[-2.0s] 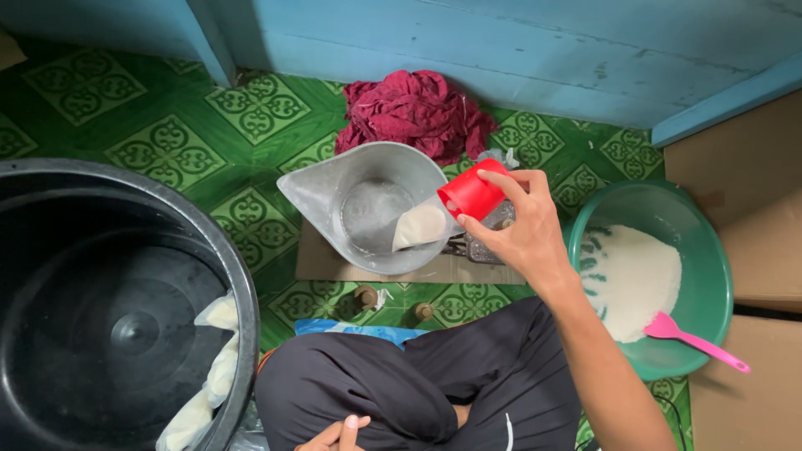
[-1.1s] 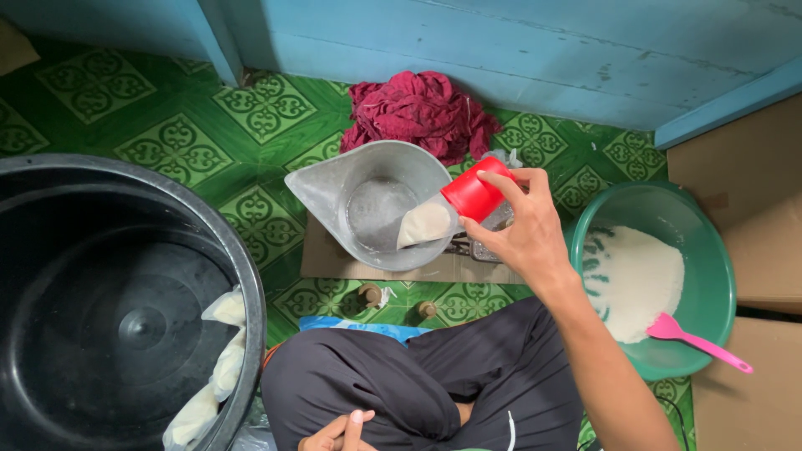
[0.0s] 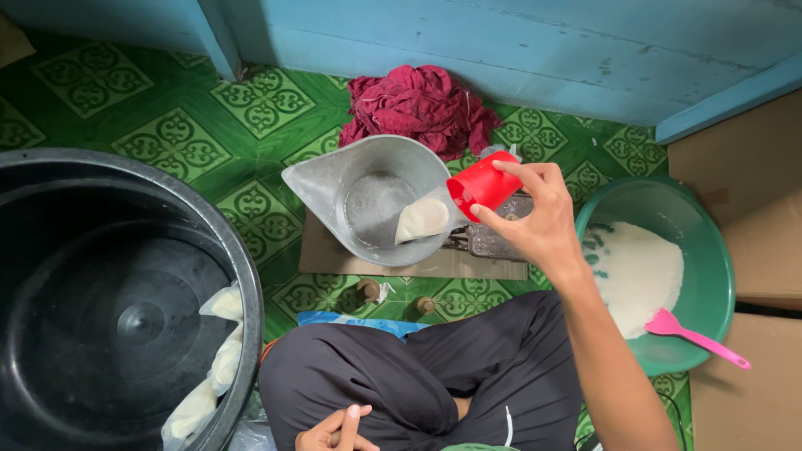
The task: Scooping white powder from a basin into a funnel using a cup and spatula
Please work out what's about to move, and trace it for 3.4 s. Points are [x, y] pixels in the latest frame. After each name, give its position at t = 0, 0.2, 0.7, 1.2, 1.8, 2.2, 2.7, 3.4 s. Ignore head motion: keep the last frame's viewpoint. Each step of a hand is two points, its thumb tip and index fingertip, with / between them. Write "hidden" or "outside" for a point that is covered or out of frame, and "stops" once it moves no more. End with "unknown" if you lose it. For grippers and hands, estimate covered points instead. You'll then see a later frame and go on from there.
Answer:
right hand: [479, 212]/[496, 163] [470, 216]/[486, 167] [467, 218]/[484, 170] [471, 214]/[490, 166] [473, 213]/[492, 166] [467, 220]/[482, 172] [492, 198]/[506, 161] [465, 218]/[485, 173]

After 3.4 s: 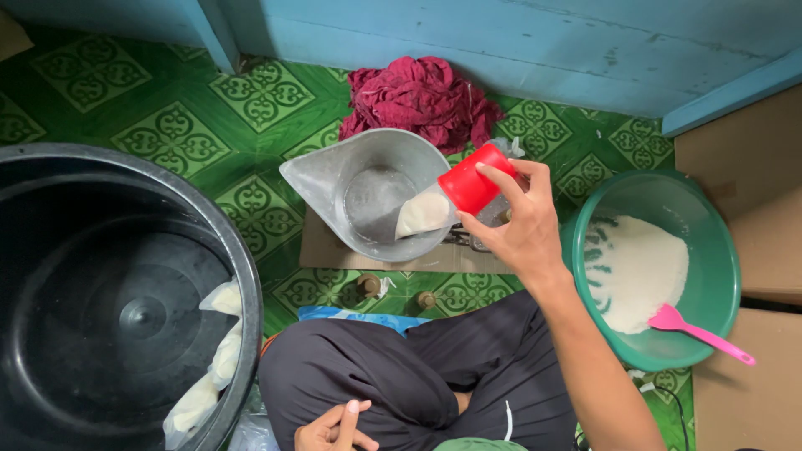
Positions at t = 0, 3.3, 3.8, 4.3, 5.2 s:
red plastic cup: [476, 179] [605, 283] stops
small clear bag of white powder: [424, 213] [452, 210] [433, 208] [409, 212] outside
right hand: [463, 214]/[483, 167] [478, 215]/[488, 207] [462, 194]/[461, 193] [425, 191]/[425, 195] [514, 433]/[493, 430]

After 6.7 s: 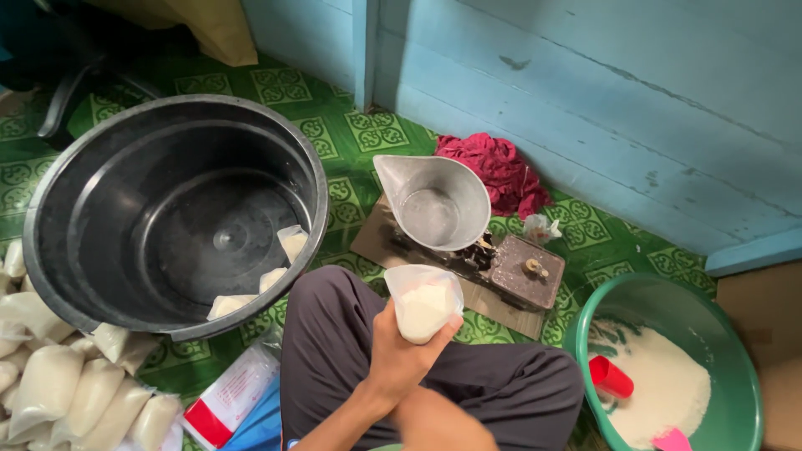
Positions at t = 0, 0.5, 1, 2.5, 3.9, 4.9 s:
small clear bag of white powder: [422, 303] [473, 365] [476, 345] [462, 338] [466, 212] [480, 232]
left hand: [456, 322]/[434, 298] [462, 361]/[473, 323] [484, 366]/[466, 302] [466, 308]/[470, 305] [443, 190]/[466, 193] [462, 210]/[481, 210]

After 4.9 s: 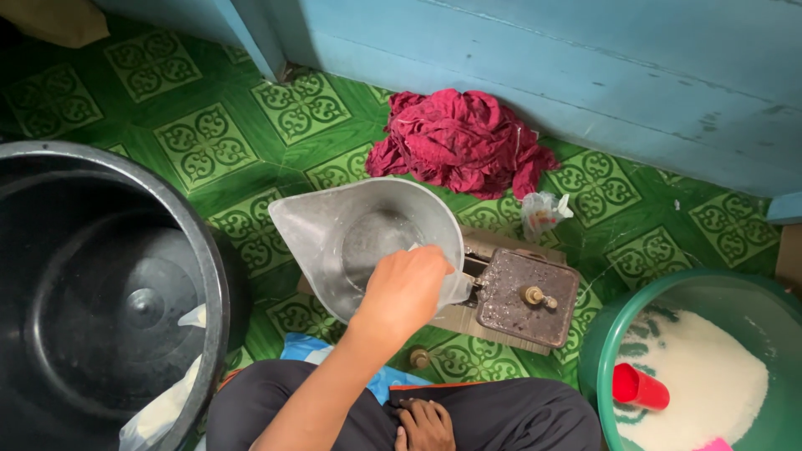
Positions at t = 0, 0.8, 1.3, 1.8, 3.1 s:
small clear bag of white powder: [454, 288] [433, 281] [420, 277] stops
left hand: [416, 282]/[447, 271] [432, 317]/[442, 321] outside outside [523, 419]/[522, 406]
right hand: [399, 422]/[395, 414] [404, 427]/[398, 415] [408, 450]/[409, 444] outside [671, 401]/[692, 380]

